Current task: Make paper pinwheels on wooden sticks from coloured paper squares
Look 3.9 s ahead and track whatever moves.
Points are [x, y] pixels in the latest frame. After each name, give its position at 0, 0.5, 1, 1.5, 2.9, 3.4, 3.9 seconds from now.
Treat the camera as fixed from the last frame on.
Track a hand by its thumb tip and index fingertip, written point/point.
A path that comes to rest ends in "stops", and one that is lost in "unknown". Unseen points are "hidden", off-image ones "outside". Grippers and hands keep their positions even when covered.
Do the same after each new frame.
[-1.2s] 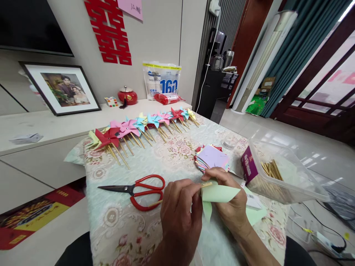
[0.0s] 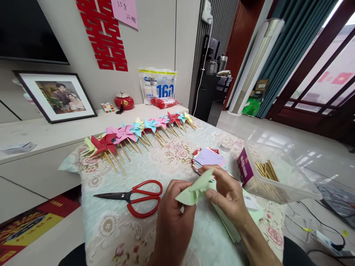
light green paper pinwheel on a stick: [199, 188] [196, 185] [195, 185] [204, 186] [159, 171] [162, 161] [160, 160]
left hand: [193, 195]/[196, 191] [198, 198]/[195, 195] [196, 192]/[195, 189] [199, 196]/[197, 197] [171, 176]/[164, 176] [185, 179]/[183, 177] [183, 178]/[180, 178]
right hand: [207, 191]/[205, 169] [203, 181]/[202, 162] [203, 180]/[203, 177] [200, 181]/[206, 186] [187, 199]/[189, 209] [192, 201]/[193, 205] [192, 193]/[194, 200]

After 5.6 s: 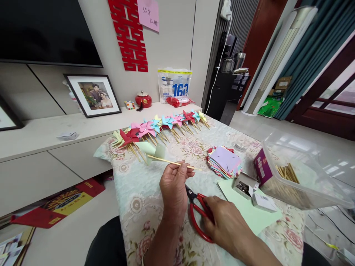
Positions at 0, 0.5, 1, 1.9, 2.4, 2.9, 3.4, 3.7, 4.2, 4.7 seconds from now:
light green paper pinwheel on a stick: [152, 154] [153, 162] [157, 162] [161, 163] [166, 161] stops
red-handled scissors: [195, 202] [201, 208] [210, 216] [206, 212] [205, 211] [205, 213] [204, 212] [203, 211] [204, 208] [203, 205]
left hand: [187, 162]/[183, 165] [187, 163]/[184, 167] [189, 166]/[187, 168] [188, 169]/[187, 172] [188, 170]/[187, 175] stops

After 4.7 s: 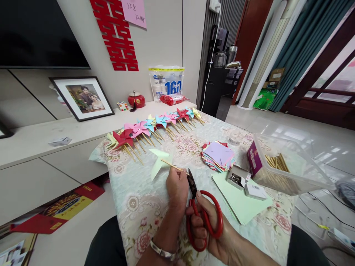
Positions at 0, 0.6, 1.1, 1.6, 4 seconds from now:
light green paper pinwheel on a stick: [161, 160] [154, 158] [163, 153] [169, 151] [153, 122]
red-handled scissors: [196, 199] [201, 206] [193, 208] [184, 209] [184, 209]
left hand: [184, 169]/[183, 172] [178, 165]/[177, 167] [185, 162]/[183, 159] [191, 164]/[191, 162] [183, 165]/[183, 161]
right hand: [199, 188]/[189, 213] [202, 199]/[194, 224] unknown

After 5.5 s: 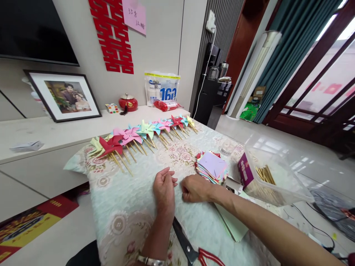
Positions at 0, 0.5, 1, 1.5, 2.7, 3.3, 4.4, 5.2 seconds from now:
left hand: [170, 173]/[169, 169] [172, 174]/[170, 169] [172, 174]/[171, 169] [173, 174]/[172, 169] [178, 177]/[179, 171] stops
right hand: [186, 197]/[187, 196] [225, 141]/[227, 142] [230, 143]/[231, 141] [229, 144]/[230, 141] [210, 173]/[211, 165] [211, 171]/[212, 167] [210, 170]/[211, 167] [212, 167]/[213, 171]

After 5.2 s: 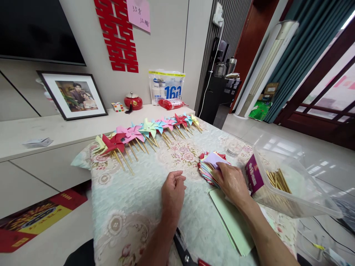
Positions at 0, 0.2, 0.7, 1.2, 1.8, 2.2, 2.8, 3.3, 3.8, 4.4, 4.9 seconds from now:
purple paper square: [214, 160] [214, 159] [217, 159] [218, 159] [223, 158] [229, 158] [232, 157] [196, 178] [203, 183] [205, 180] [202, 186]
pale yellow paper square: hidden hidden hidden hidden [214, 167] [209, 165] [207, 162] stops
left hand: [180, 179]/[182, 173] [184, 180]/[185, 174] [203, 181]/[213, 166] [201, 179]/[210, 167] [201, 181]/[210, 171] [198, 188]/[205, 173] [205, 183]/[206, 175] [195, 172]/[191, 162] [200, 177]/[196, 168] [201, 176]/[200, 168] [195, 179]/[192, 178]
right hand: [217, 169]/[217, 173] [217, 169]/[217, 173] [217, 168]/[218, 171] [217, 169]/[218, 171] [229, 167]/[223, 157] [238, 162]/[234, 154] [239, 164]/[234, 157] [211, 180]/[201, 180] [217, 168]/[211, 162] [211, 172]/[212, 163] [208, 175]/[208, 167]

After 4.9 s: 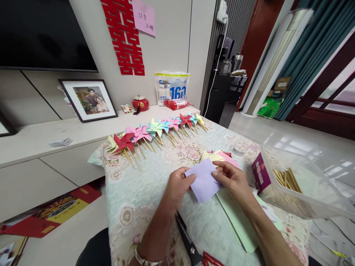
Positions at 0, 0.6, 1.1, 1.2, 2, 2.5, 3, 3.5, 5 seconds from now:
purple paper square: [204, 180] [202, 184] [208, 187] [208, 187] [208, 187] [209, 185] stops
left hand: [199, 176]/[196, 175] [189, 181]/[189, 181] [196, 188]/[193, 187] [196, 188]/[192, 187] [197, 189]/[193, 182] [197, 184]/[196, 181] [197, 193]/[197, 182] [198, 185]/[197, 183] [199, 181]/[194, 186]
right hand: [211, 172]/[212, 165] [206, 178]/[205, 168] [206, 185]/[204, 172] [206, 185]/[205, 173] [207, 185]/[205, 173] [208, 184]/[206, 172] [208, 183]/[206, 173] [209, 181]/[208, 171] [208, 181]/[209, 173]

